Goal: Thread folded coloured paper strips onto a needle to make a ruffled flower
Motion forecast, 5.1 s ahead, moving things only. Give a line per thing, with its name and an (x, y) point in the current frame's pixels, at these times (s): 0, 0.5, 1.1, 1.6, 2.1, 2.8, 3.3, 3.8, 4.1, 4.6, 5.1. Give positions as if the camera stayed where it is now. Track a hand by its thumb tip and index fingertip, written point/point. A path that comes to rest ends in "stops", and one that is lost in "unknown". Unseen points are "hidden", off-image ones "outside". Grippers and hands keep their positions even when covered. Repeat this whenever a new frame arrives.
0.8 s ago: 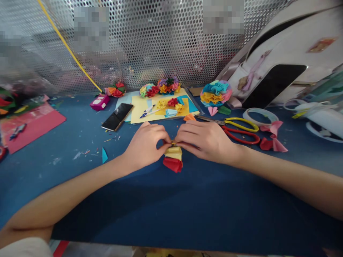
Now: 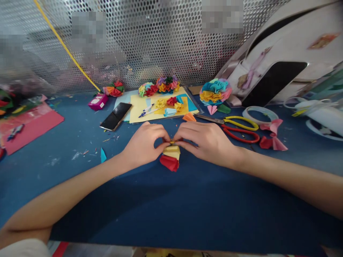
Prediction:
multicoloured ruffled paper flower: (171, 156) (170, 161) (175, 147) (174, 142) (176, 142) (176, 142) (176, 143) (176, 142) (176, 142) (177, 141) (179, 133)
thin metal sewing needle: hidden hidden (188, 126) (194, 146) (192, 137) (194, 139) (197, 146) stops
left hand: (168, 143)/(168, 145) (165, 146)/(171, 148) (163, 141)/(167, 141) (160, 141)/(162, 137) (164, 142)/(162, 140) (158, 145)/(160, 142) (154, 142)/(160, 140) (156, 139)/(160, 138) (162, 140)/(162, 135) (167, 145)/(168, 136) (165, 139)/(165, 138)
right hand: (176, 140)/(178, 142) (177, 147)/(179, 150) (199, 122)/(197, 125) (199, 140)/(204, 145) (198, 142)/(202, 144) (199, 139)/(203, 144) unknown

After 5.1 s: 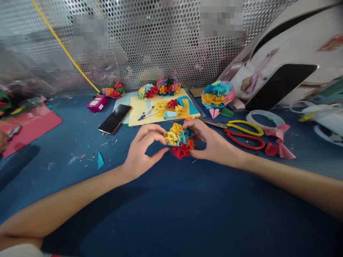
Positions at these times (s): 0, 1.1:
left hand: (165, 145)/(164, 145) (165, 136)/(165, 131)
right hand: (186, 149)/(182, 131) (177, 156)/(179, 133)

